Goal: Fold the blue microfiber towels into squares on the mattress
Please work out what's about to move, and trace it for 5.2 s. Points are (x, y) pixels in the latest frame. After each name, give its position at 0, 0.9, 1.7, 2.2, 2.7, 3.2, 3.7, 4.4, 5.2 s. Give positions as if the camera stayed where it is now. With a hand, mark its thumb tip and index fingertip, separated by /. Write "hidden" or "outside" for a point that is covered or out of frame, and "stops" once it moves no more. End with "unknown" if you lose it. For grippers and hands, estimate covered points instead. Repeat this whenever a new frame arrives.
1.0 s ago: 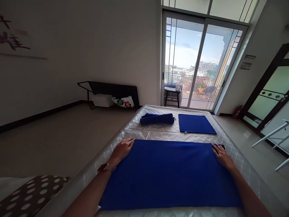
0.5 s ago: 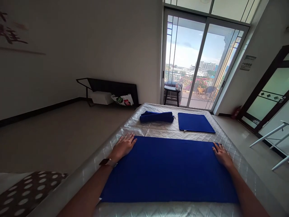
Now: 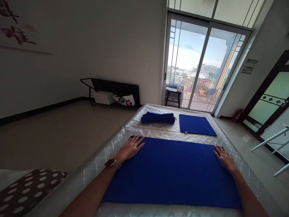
right hand: (214, 151)/(214, 145) (183, 142)/(184, 137) (199, 148)/(200, 142) (214, 149)/(217, 144) (197, 145)/(197, 139) (149, 148)/(153, 140) (215, 151)/(218, 145) (198, 145)/(199, 139) (183, 148)/(186, 141)

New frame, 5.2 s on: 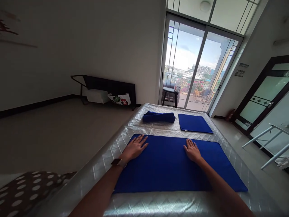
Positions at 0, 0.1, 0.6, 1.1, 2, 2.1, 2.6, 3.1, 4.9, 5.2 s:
left hand: (147, 144)/(147, 137) (146, 144)/(146, 137) (145, 144)/(145, 137) (147, 143)/(147, 136) (146, 143)/(146, 136) (145, 143)/(146, 136) (145, 145)/(145, 138) (143, 146)/(145, 140) (140, 142)/(140, 135) (138, 142)/(138, 135)
right hand: (184, 145)/(186, 139) (196, 145)/(198, 140) (210, 146)/(212, 142) (215, 144)/(217, 141) (196, 165)/(200, 156) (212, 166)/(215, 158) (213, 161)/(215, 154) (198, 149)/(199, 143) (205, 145)/(207, 140) (213, 145)/(215, 141)

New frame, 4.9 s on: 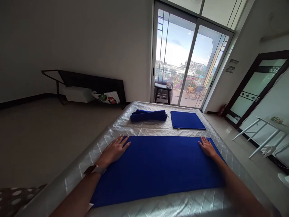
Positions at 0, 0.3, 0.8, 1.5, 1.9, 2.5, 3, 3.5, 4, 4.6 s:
right hand: (198, 141)/(200, 136) (205, 141)/(207, 137) (206, 141)/(207, 137) (152, 147)/(155, 138) (200, 141)/(201, 137) (206, 141)/(207, 137) stops

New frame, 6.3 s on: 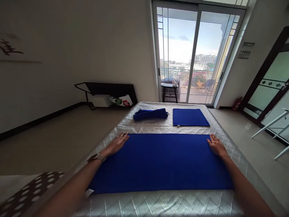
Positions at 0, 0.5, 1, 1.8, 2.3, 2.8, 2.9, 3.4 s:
left hand: (127, 136)/(128, 132) (141, 142)/(140, 135) (135, 137)/(133, 132) (131, 153)/(131, 144) (119, 161)/(121, 151) (123, 163)/(126, 153) (116, 164)/(120, 155) (159, 159)/(157, 154)

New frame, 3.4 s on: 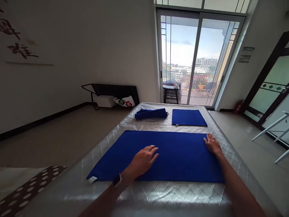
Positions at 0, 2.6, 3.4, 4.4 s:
blue microfiber towel: (163, 153) (140, 155) (135, 156) (145, 171)
left hand: (156, 154)/(155, 150) (118, 163)/(124, 160) (94, 173)/(100, 175) (133, 176)/(131, 175)
right hand: (204, 137)/(207, 133) (146, 120)/(145, 120) (126, 130)/(124, 130) (148, 134)/(148, 135)

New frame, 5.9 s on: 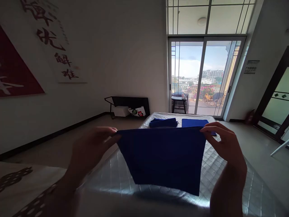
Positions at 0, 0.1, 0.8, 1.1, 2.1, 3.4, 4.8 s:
blue microfiber towel: (165, 158) (167, 162) (177, 148) (208, 147) (172, 164) (160, 186) (172, 159)
left hand: (122, 135)/(113, 133) (123, 133)/(115, 129) (131, 150)/(127, 147) (182, 160)/(188, 159) (142, 176)/(143, 179) (126, 128)/(129, 126) (143, 172)/(144, 172)
right hand: (204, 131)/(200, 132) (205, 133)/(201, 132) (221, 123)/(217, 114) (228, 119)/(235, 104) (199, 191)/(197, 189) (219, 150)/(217, 145) (208, 188)/(196, 182)

